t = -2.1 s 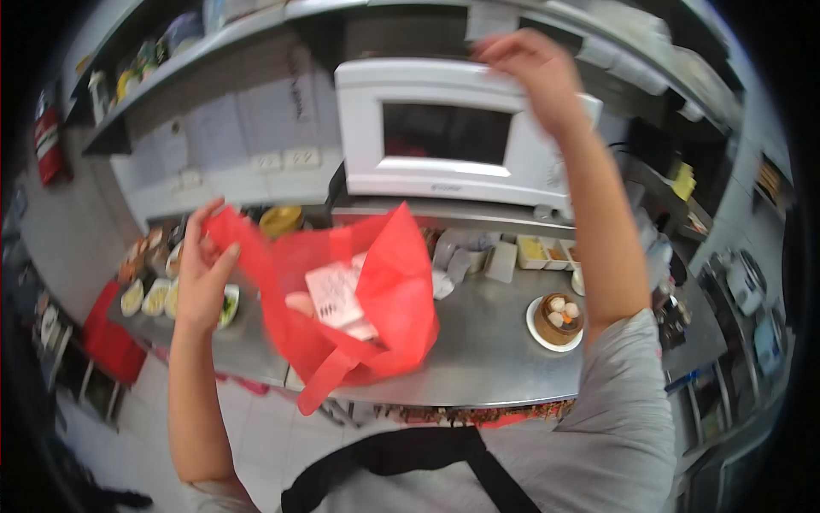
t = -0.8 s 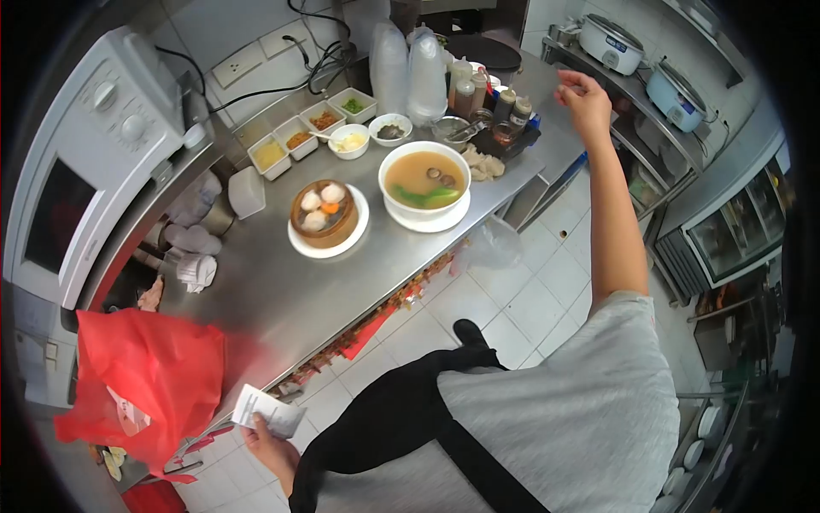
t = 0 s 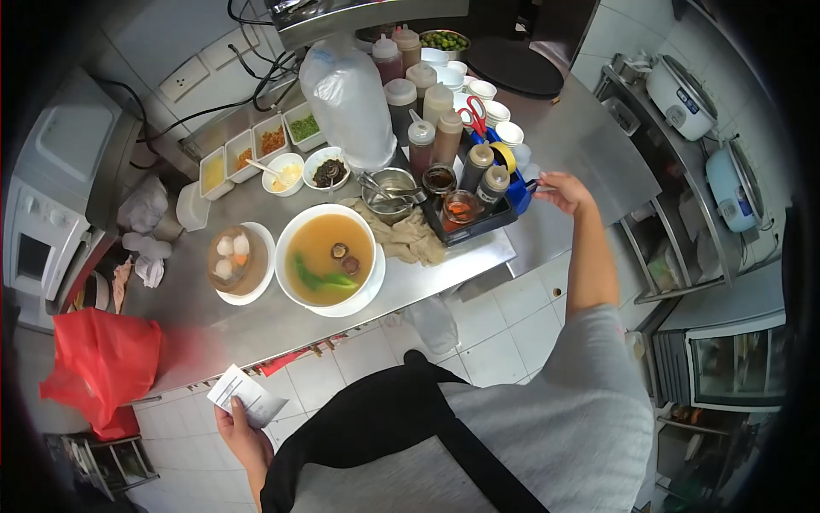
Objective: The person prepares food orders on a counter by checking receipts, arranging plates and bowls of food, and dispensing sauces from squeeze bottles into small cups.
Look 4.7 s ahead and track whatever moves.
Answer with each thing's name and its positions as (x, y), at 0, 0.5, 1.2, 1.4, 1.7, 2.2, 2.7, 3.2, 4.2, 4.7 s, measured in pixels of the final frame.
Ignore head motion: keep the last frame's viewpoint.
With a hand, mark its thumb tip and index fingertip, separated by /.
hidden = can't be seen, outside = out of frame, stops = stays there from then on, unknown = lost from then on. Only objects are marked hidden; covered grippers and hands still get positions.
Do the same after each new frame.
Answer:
long white order receipt: (246, 396) (260, 383) (263, 404) (264, 404) (264, 401) (268, 393) (269, 395) (249, 373) (102, 428) (84, 386)
left hand: (233, 399)/(230, 388) (247, 390)/(241, 377) (250, 409)/(243, 396) (252, 410)/(245, 396) (251, 407)/(244, 394) (256, 402)/(249, 388) (259, 401)/(252, 389) (238, 379)/(231, 362) (111, 440)/(99, 431) (54, 409)/(45, 401)
right hand: (543, 173)/(540, 177) (539, 213)/(540, 211) (534, 194)/(530, 198) (532, 195)/(528, 198) (537, 195)/(536, 193) (538, 197)/(540, 195) (537, 197)/(541, 198) (567, 184)/(566, 182) (102, 426)/(78, 399) (74, 381)/(71, 379)

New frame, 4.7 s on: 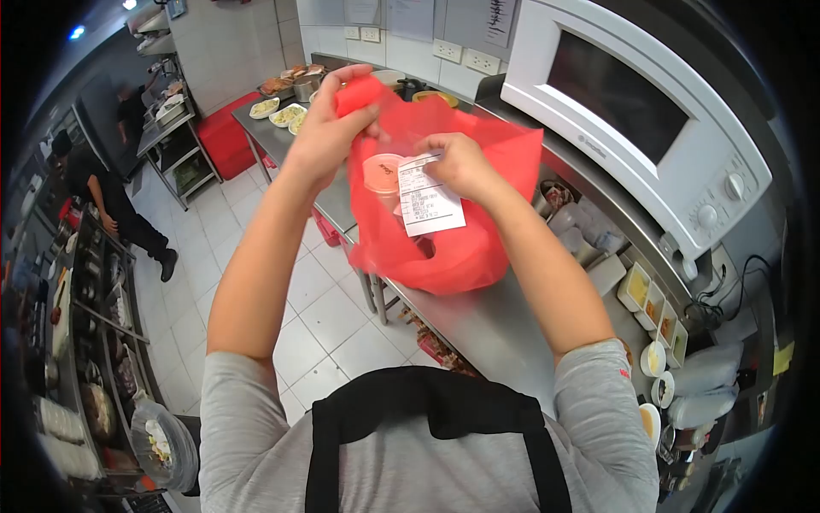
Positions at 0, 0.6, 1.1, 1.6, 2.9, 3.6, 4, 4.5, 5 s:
red takeaway bag: (442, 205) (412, 204) (425, 203) (425, 203) (437, 193) (410, 168) (407, 181) (502, 226) outside
left hand: (376, 113)/(365, 73) (320, 126)/(346, 54) (262, 114)/(272, 72) (282, 175)/(278, 121) (313, 122)/(340, 117) (383, 20)/(399, 18) (387, 39)/outside (373, 261)/(394, 285) (504, 397)/(530, 432)
right hand: (430, 169)/(420, 154) (471, 193)/(488, 164) (604, 296)/(601, 293) (595, 224)/(609, 212) (494, 250)/(534, 223) (480, 67)/(499, 59) (414, 44)/(431, 12) outside unknown

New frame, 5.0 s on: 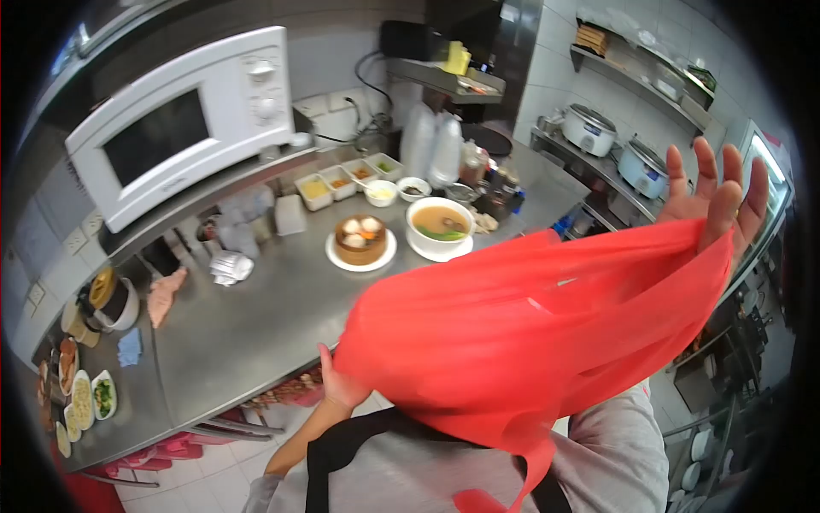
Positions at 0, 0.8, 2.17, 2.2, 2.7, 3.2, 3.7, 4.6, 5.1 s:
red takeaway bag: (512, 333) (636, 200) (497, 109) (496, 109) (490, 113) stops
left hand: (318, 343)/(363, 326) (531, 222)/(534, 230) (556, 277)/(555, 289) (556, 275)/(555, 287) (540, 319)/(535, 333) (551, 348)/(543, 354) (503, 393)/(493, 402) outside (98, 449)/(100, 453)
right hand: (727, 188)/(749, 161) (676, 134)/(686, 125) (499, 68)/(493, 64) (499, 70)/(491, 65) (562, 56)/(562, 43) (568, 83)/(577, 68) (482, 185)/(464, 190) (140, 409)/(143, 400) (114, 403)/(116, 394)

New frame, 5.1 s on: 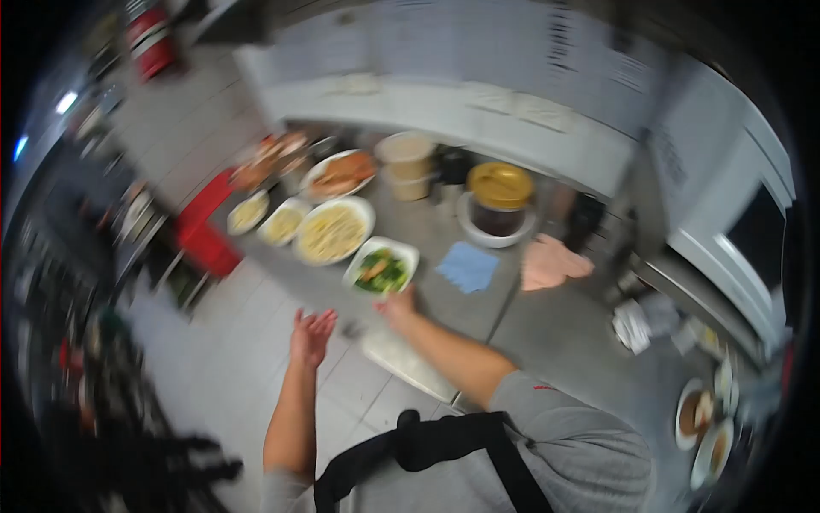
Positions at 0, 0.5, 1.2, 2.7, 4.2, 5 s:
square dish of broccoli: (382, 268) (536, 379) (664, 386) stops
large round plate of fried rice: (333, 231) (340, 235) (580, 380) (603, 377) stops
small dish of fried rice: (283, 222) (283, 222) (283, 222) (310, 255) (578, 302) (578, 302)
small dish of fried rice: (247, 213) (247, 213) (247, 213) (254, 218) (534, 352) (534, 352)
left hand: (313, 315)/(305, 309) (342, 256)/(350, 253) (549, 396)/(556, 379) (247, 231)/(255, 229) (605, 420)/(603, 443) (636, 426)/(638, 432)
right hand: (387, 288)/(396, 279) (528, 406)/(537, 395) (627, 423)/(618, 416) (314, 269)/(331, 258) (622, 499)/(622, 487) (637, 483)/(631, 478)

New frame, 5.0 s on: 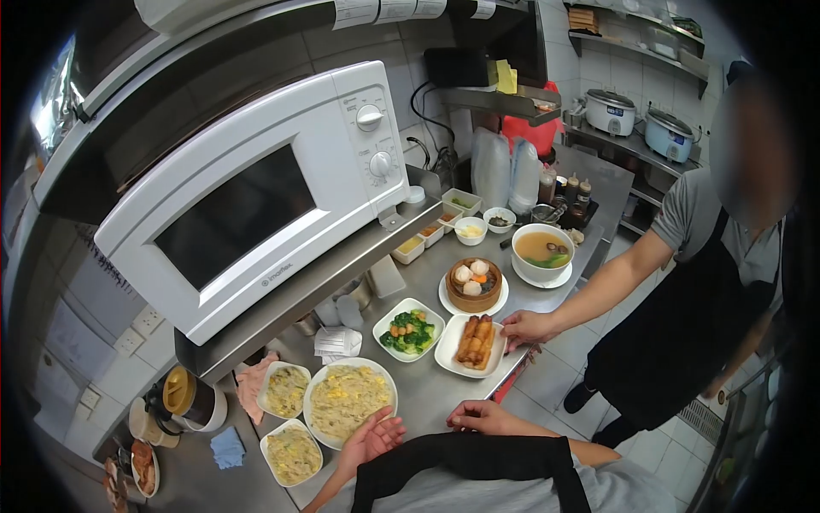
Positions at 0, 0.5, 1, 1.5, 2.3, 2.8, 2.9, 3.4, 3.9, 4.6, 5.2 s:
white order slip: (483, 9) (483, 9) (483, 9) (483, 9) (483, 9) (483, 9) (483, 9) (483, 9) (483, 9) (457, 306) (387, 330)
left hand: (371, 419)/(389, 411) (432, 418)/(446, 412) (381, 442)/(369, 443) (367, 437)/(366, 430) (468, 400)/(459, 394) (484, 374)/(469, 368) (486, 378)/(468, 373) (485, 383)/(456, 395) (503, 341)/(483, 333) (459, 319)/(452, 312) (331, 341)/(319, 341)
right hand: (456, 420)/(450, 422) (507, 409)/(502, 408) (557, 386)/(550, 387) (503, 400)/(495, 401) (508, 377)/(501, 379) (526, 301)/(515, 296) (520, 304)/(510, 303) (494, 9)/(490, 11) (524, 24)/(515, 22) (500, 302)/(490, 295) (568, 298)/(564, 293)

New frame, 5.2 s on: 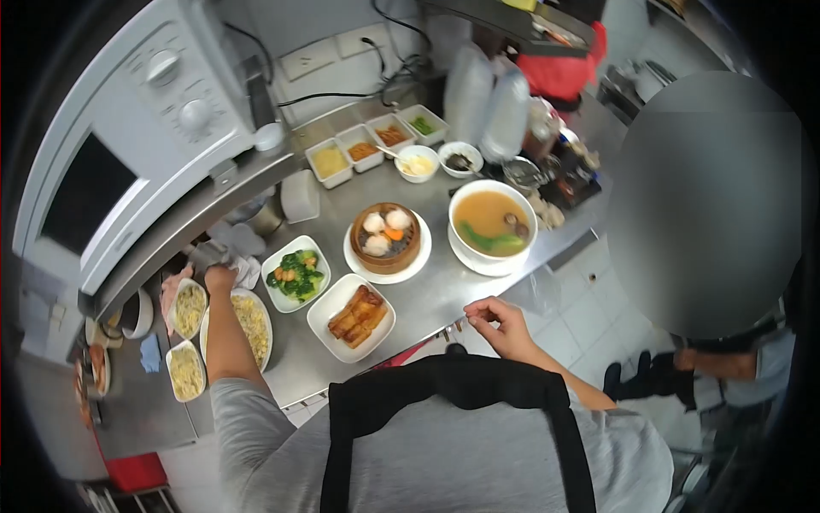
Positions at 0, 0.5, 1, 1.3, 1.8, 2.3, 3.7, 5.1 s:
white order slip: (260, 279) (241, 273) stops
left hand: (232, 266)/(223, 263) (353, 464)/(426, 378) (729, 446)/(736, 415) (672, 438)/(669, 414) (437, 382)/(428, 382) (460, 325)/(448, 325) (466, 303)/(471, 284) (460, 295)/(454, 276)
right hand: (473, 319)/(470, 310) (546, 299)/(546, 291) (619, 184)/(618, 179) (536, 138)/(533, 131) (432, 130)/(430, 131) (415, 126)/(413, 126) (506, 215)/(503, 214) (393, 129)/(390, 129)

